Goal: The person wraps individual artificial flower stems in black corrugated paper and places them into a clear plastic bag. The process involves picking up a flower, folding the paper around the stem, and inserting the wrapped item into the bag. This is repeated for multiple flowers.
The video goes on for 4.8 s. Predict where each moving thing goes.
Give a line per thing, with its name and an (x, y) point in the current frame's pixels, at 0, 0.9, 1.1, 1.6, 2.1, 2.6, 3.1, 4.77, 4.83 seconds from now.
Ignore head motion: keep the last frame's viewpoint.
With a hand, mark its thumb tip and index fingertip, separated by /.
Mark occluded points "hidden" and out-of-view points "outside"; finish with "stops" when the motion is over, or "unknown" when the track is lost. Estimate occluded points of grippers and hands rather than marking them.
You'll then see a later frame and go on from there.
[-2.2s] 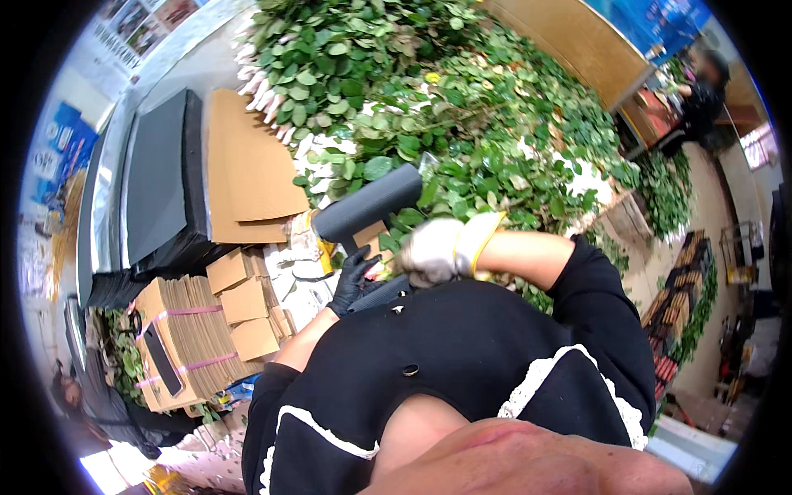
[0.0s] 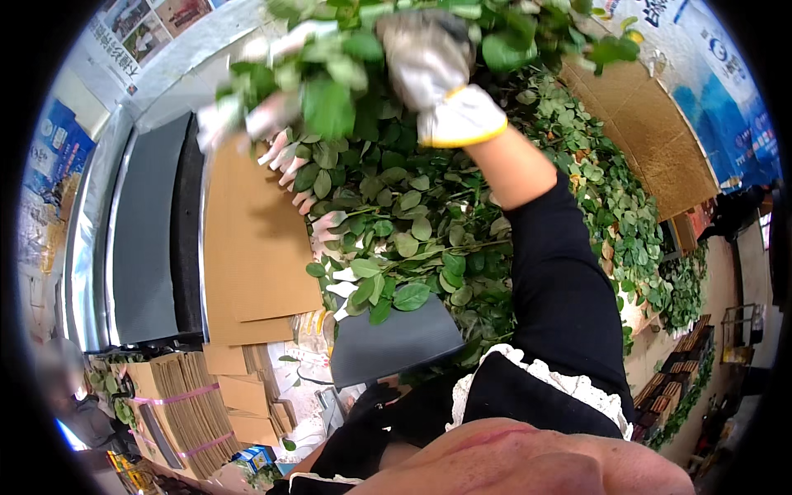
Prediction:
small bunch of pink roses: hidden (405, 207) (385, 178) (478, 121) (407, 172) (409, 327) (355, 367) (436, 362) (438, 357)
white mesh bud sleeves: hidden hidden (313, 195) (324, 187) (335, 180) (314, 353) (312, 384) hidden hidden
left hand: (390, 396)/(395, 374) (393, 398)/(400, 384) (391, 400)/(396, 383) (403, 401)/(406, 379) (399, 405)/(402, 384) (286, 403)/(311, 360) (265, 412)/(269, 384) (406, 399)/(402, 372) (405, 395)/(403, 368)
right hand: (405, 52)/(396, 40) (394, 214)/(391, 207) (402, 169)/(377, 152) (432, 110)/(424, 96) (430, 157)/(395, 139) (443, 300)/(416, 283) (383, 328)/(352, 323) (455, 349)/(453, 341) (457, 349)/(458, 341)

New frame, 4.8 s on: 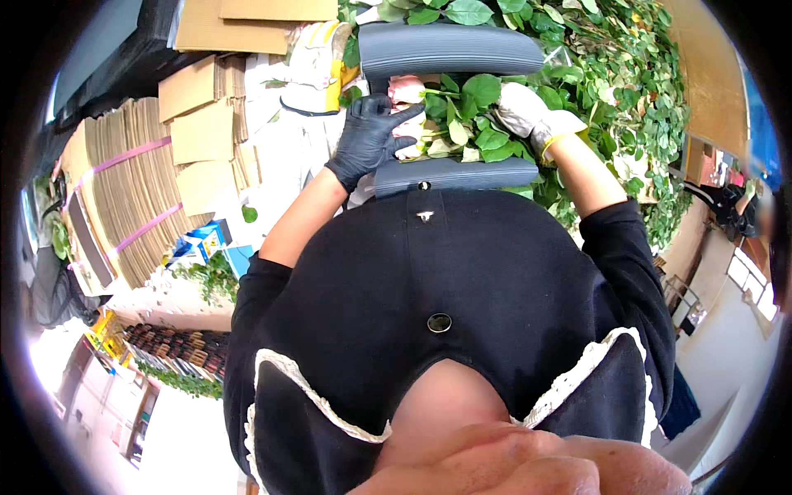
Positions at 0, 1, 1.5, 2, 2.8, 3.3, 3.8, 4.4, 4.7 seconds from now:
pink rose stem: hidden outside (704, 31) (450, 103) (451, 100) (442, 104) (423, 117) stops
left hand: (412, 147)/(416, 112) (406, 139)/(413, 111) (413, 120)/(417, 102) (413, 119)/(422, 89) (412, 114)/(422, 92) (409, 126)/(420, 99) (420, 127)/(419, 87) (421, 150)/(425, 118) (423, 144)/(424, 113)
right hand: (484, 106)/(484, 100) outside unknown

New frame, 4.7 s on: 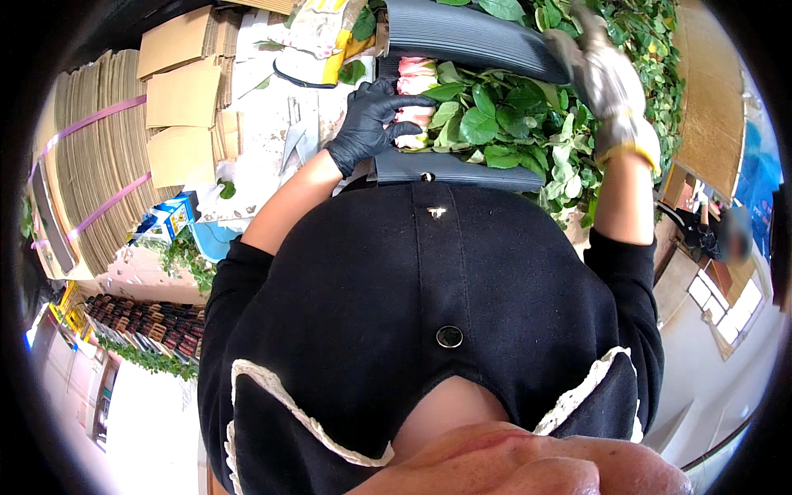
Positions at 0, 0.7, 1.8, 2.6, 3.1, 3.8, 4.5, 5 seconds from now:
black corrugated paper sheet: (470, 43) (461, 141) (491, 48) (474, 54) (474, 43) stops
small brown cardboard piece: (182, 97) (182, 97) (165, 89) (432, 105) (435, 106) (438, 90) stops
pink rose stem: hidden hidden hidden hidden hidden outside (641, 118) (472, 145)
left hand: (421, 131)/(428, 99) (399, 99)/(403, 78) (394, 161)/(407, 145) (373, 170)/(390, 144) (409, 135)/(442, 78) (398, 159)/(417, 129) (403, 141)/(427, 100) (347, 120)/(362, 95)
right hand: (553, 42)/(573, 21) (424, 140)/(391, 98) (229, 92)/(215, 93) (451, 102)/(463, 104) (456, 102)/(467, 99) outside (629, 107)/(628, 89) (455, 147)/(443, 138)

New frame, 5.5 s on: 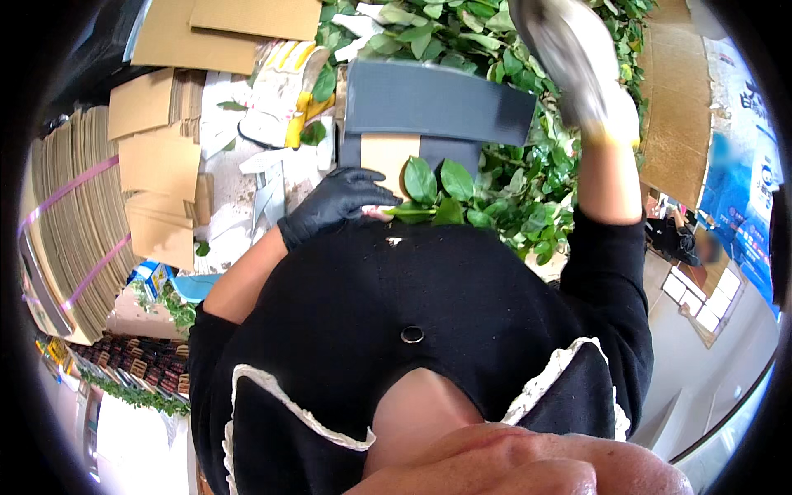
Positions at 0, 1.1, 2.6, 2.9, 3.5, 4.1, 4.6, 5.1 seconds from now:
pink rose stem: (439, 210) (451, 211) (435, 186) stops
pink rose stem: hidden (534, 115) (438, 197) (419, 200) (429, 214) stops
pink rose stem: hidden hidden hidden hidden hidden outside (458, 36) (491, 1)
left hand: (376, 213)/(398, 200) (377, 196)/(395, 181) (363, 197)/(373, 168) (302, 192)/(309, 181) (382, 216)/(401, 184) (317, 157)/(328, 132) outside outside
right hand: (546, 40)/(546, 32) (568, 149)/(569, 127) (413, 199)/(407, 183) (415, 206)/(412, 196) (437, 203)/(430, 184) (489, 15)/(480, 3) unknown

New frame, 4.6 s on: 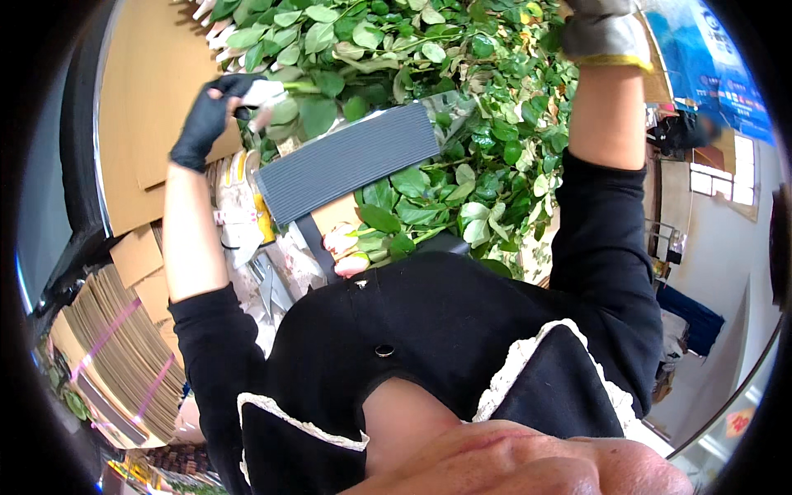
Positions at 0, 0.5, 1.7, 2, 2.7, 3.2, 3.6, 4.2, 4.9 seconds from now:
pink rose stem: (328, 89) (317, 52) (375, 230) (440, 219) (374, 215) (368, 235) stops
pink rose stem: hidden outside (361, 97) (430, 121) (383, 180) (391, 161) (372, 191) (358, 190) (383, 186)
white mesh bud sleeves: hidden hidden (303, 200) (213, 279) hidden hidden hidden hidden hidden
left hand: (238, 98)/(248, 85) (228, 65)/(232, 57) (308, 231)/(269, 146) (239, 293)/(216, 269) (362, 260)/(353, 235) (355, 247)/(347, 218) (350, 248)/(341, 216) (348, 241)/(340, 214) (338, 230)/(338, 215)

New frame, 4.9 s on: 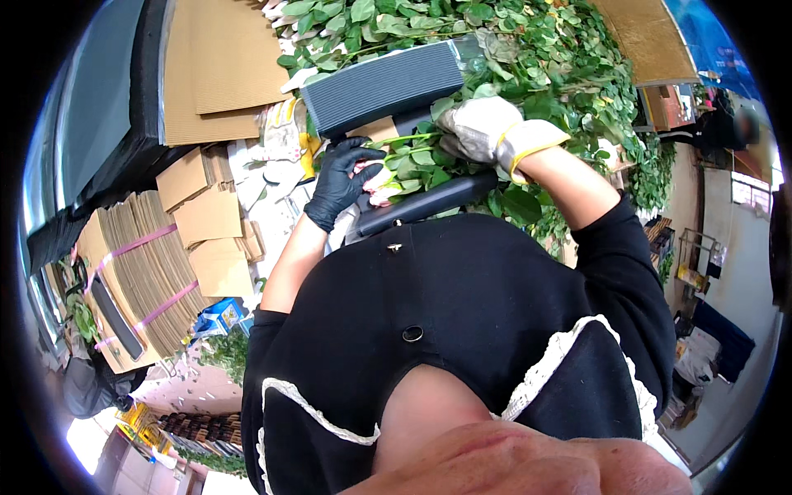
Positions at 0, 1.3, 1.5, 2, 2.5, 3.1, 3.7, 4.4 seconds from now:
black corrugated paper sheet: (384, 93) (384, 93) (384, 93) (384, 93) (384, 93) (384, 93) (384, 93) (413, 139)
pink rose stem: (427, 136) hidden hidden (489, 113) (402, 127) (403, 113) (422, 107) hidden
left hand: (381, 167)/(381, 152) (386, 160)/(377, 138) (376, 158)/(374, 137) (375, 153)/(376, 142) (383, 166)/(382, 144) (379, 184)/(372, 151) (388, 166)/(382, 136) (389, 349)/(398, 329)
right hand: (447, 140)/(451, 126) (429, 139)/(422, 119) (419, 133)/(418, 118) (474, 119)/(460, 107) (414, 135)/(384, 125) (401, 156)/(405, 144) (500, 248)/(503, 245) (398, 166)/(365, 139)

